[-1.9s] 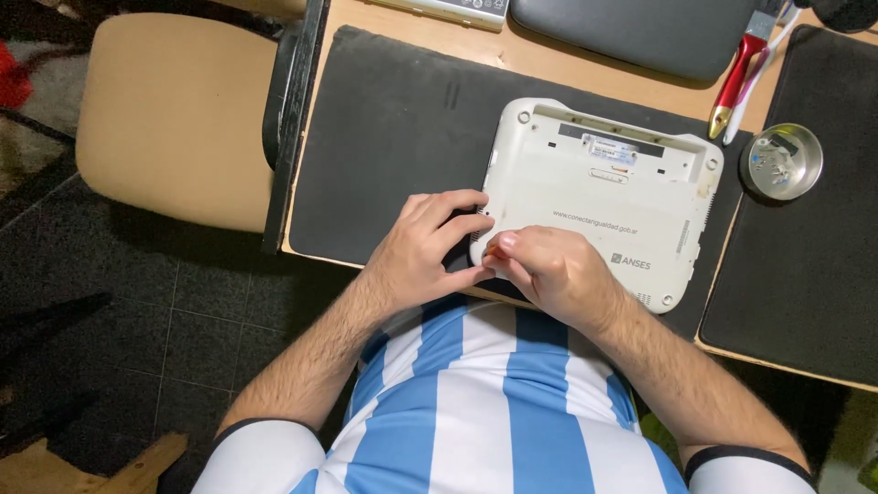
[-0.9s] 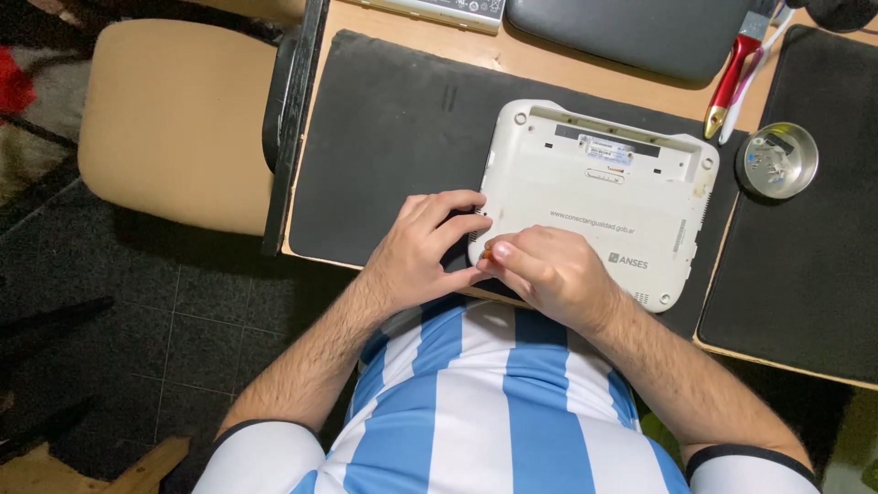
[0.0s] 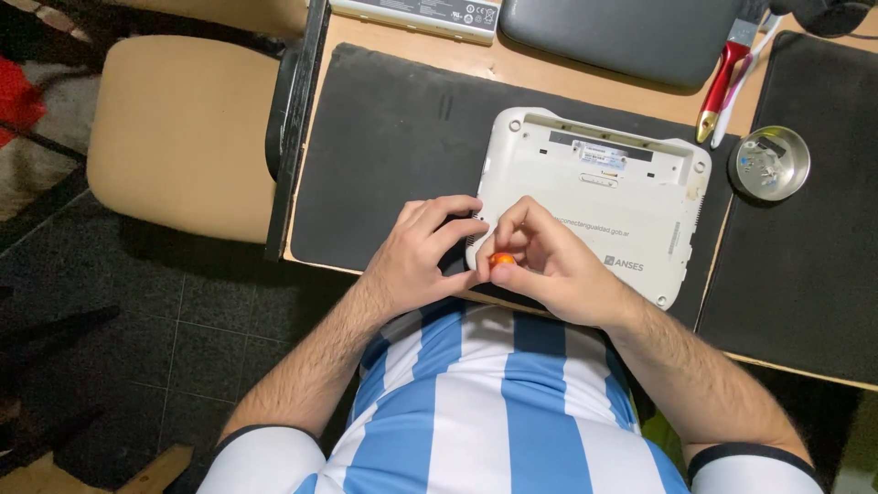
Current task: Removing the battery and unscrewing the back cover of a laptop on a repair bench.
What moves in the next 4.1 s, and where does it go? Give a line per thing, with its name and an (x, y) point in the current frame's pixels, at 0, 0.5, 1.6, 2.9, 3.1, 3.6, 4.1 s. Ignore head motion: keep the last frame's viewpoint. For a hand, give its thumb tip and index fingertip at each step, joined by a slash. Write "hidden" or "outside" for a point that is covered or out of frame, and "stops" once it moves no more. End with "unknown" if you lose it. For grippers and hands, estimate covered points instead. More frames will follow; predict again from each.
orange-handled screwdriver: (501, 261) (489, 260) (485, 266) (496, 262) (494, 248) (497, 255) (556, 244)
left hand: (492, 273)/(485, 229) (492, 271)/(485, 230) (488, 273)/(485, 229) (473, 260)/(488, 228) stops
right hand: (490, 269)/(492, 242) (483, 262)/(468, 262) (483, 261)/(466, 269) (475, 286)/(484, 252) (504, 237)/(463, 243) (474, 274)/(468, 221) (567, 242)/(551, 207)

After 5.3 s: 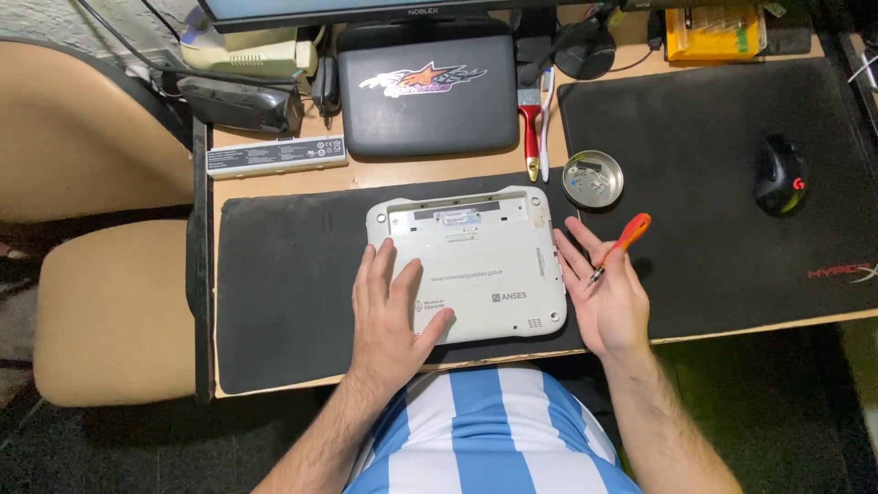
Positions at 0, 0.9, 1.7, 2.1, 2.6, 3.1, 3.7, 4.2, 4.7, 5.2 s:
white laptop: (466, 266) (500, 270) (468, 298) stops
orange-handled screwdriver: (617, 247) (634, 240) (586, 245) (586, 222) (556, 239) (554, 246) (552, 244) (459, 242) (455, 246) (589, 232)
left hand: (448, 310)/(417, 264) (458, 317)/(443, 251) (459, 347)/(433, 273) (462, 345)/(434, 273) (453, 335)/(433, 278) (454, 336)/(435, 277) (455, 341)/(435, 277) (448, 332)/(427, 281) stops
right hand: (620, 245)/(597, 265) (641, 247)/(609, 268) (577, 265)/(572, 284) (569, 238)/(554, 234) (531, 246)/(550, 234) (527, 246)/(546, 243) (528, 248)/(539, 242) (441, 254)/(445, 242) (441, 255)/(444, 246) (567, 225)/(559, 259)

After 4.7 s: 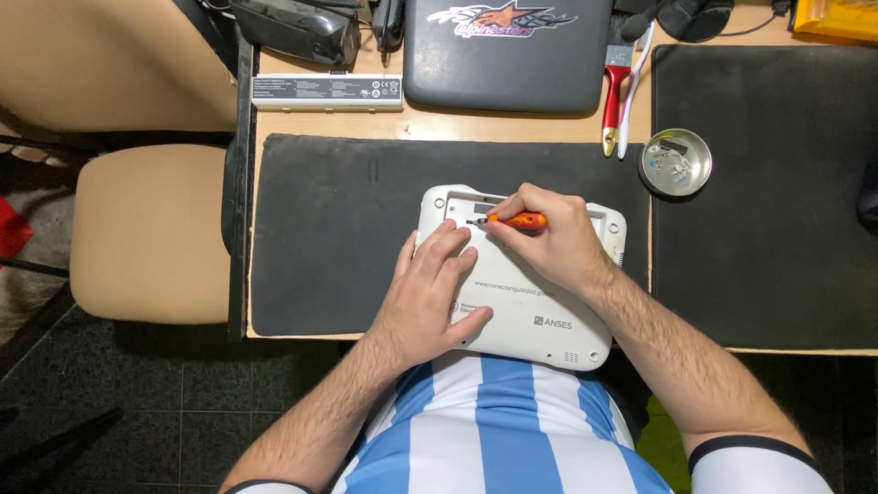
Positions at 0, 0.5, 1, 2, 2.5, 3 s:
white laptop: (516, 277) (514, 280) (514, 281) (525, 253) (384, 244) (487, 261)
orange-handled screwdriver: (510, 221) (667, 228) (692, 280) (618, 298) (551, 261) (643, 271)
left hand: (489, 311)/(474, 256) (487, 308)/(472, 255) (489, 311)/(465, 246) (468, 329)/(479, 215) (260, 266)/(305, 223) (384, 278)/(386, 235)
right hand: (493, 229)/(499, 220) (644, 217)/(624, 252) (704, 249)/(679, 284) (603, 302)/(584, 310) (533, 252)/(529, 272) (629, 252)/(615, 265)

